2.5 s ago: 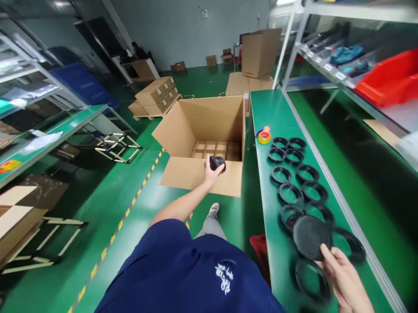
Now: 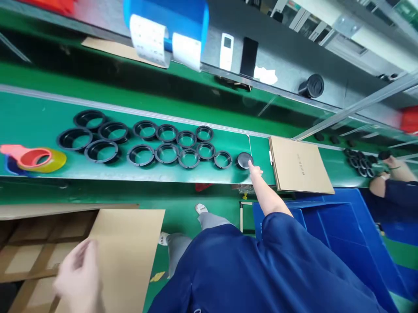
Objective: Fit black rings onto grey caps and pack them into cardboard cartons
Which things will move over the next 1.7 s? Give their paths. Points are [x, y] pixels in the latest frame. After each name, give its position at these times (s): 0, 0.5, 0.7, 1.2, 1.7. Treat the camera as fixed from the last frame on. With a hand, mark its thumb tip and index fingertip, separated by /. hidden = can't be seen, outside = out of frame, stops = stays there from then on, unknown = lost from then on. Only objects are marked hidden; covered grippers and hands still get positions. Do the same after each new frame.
grey cap with black ring: [244, 161] [232, 174] [184, 219] outside outside
left hand: [116, 226]/[114, 222] [224, 205]/[219, 184] [201, 217]/[196, 190] [2, 299]/outside [38, 250]/[15, 260]
right hand: [246, 159]/[248, 164] [233, 175]/[240, 176] [192, 205]/[196, 202] [122, 240]/[103, 248] [125, 238]/[117, 244]

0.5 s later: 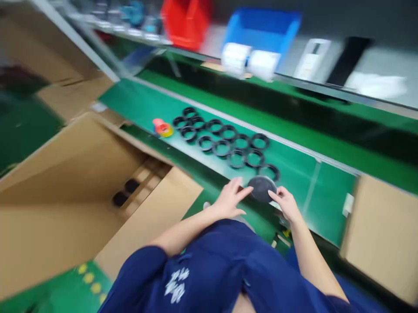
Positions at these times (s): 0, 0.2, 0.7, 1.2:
grey cap with black ring: [262, 189] [202, 198] [105, 184] [129, 174]
left hand: [243, 213]/[248, 191] [220, 208]/[226, 184] [133, 184]/[118, 180] [149, 172]/[143, 171]
right hand: [267, 191]/[276, 197] [217, 194]/[222, 194] [174, 190]/[166, 188] [176, 190]/[172, 190]

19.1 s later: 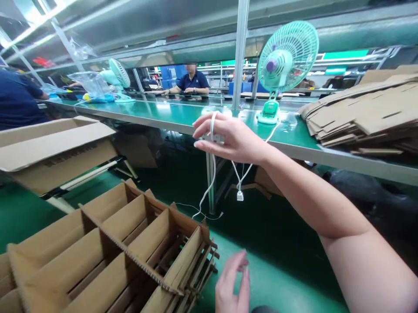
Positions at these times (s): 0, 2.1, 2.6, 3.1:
white power cable: [213, 148] [149, 167] [176, 143] [18, 134]
right hand: [197, 145]/[197, 144] [211, 150]/[221, 168] [243, 119]/[216, 118] [235, 177]/[233, 184]

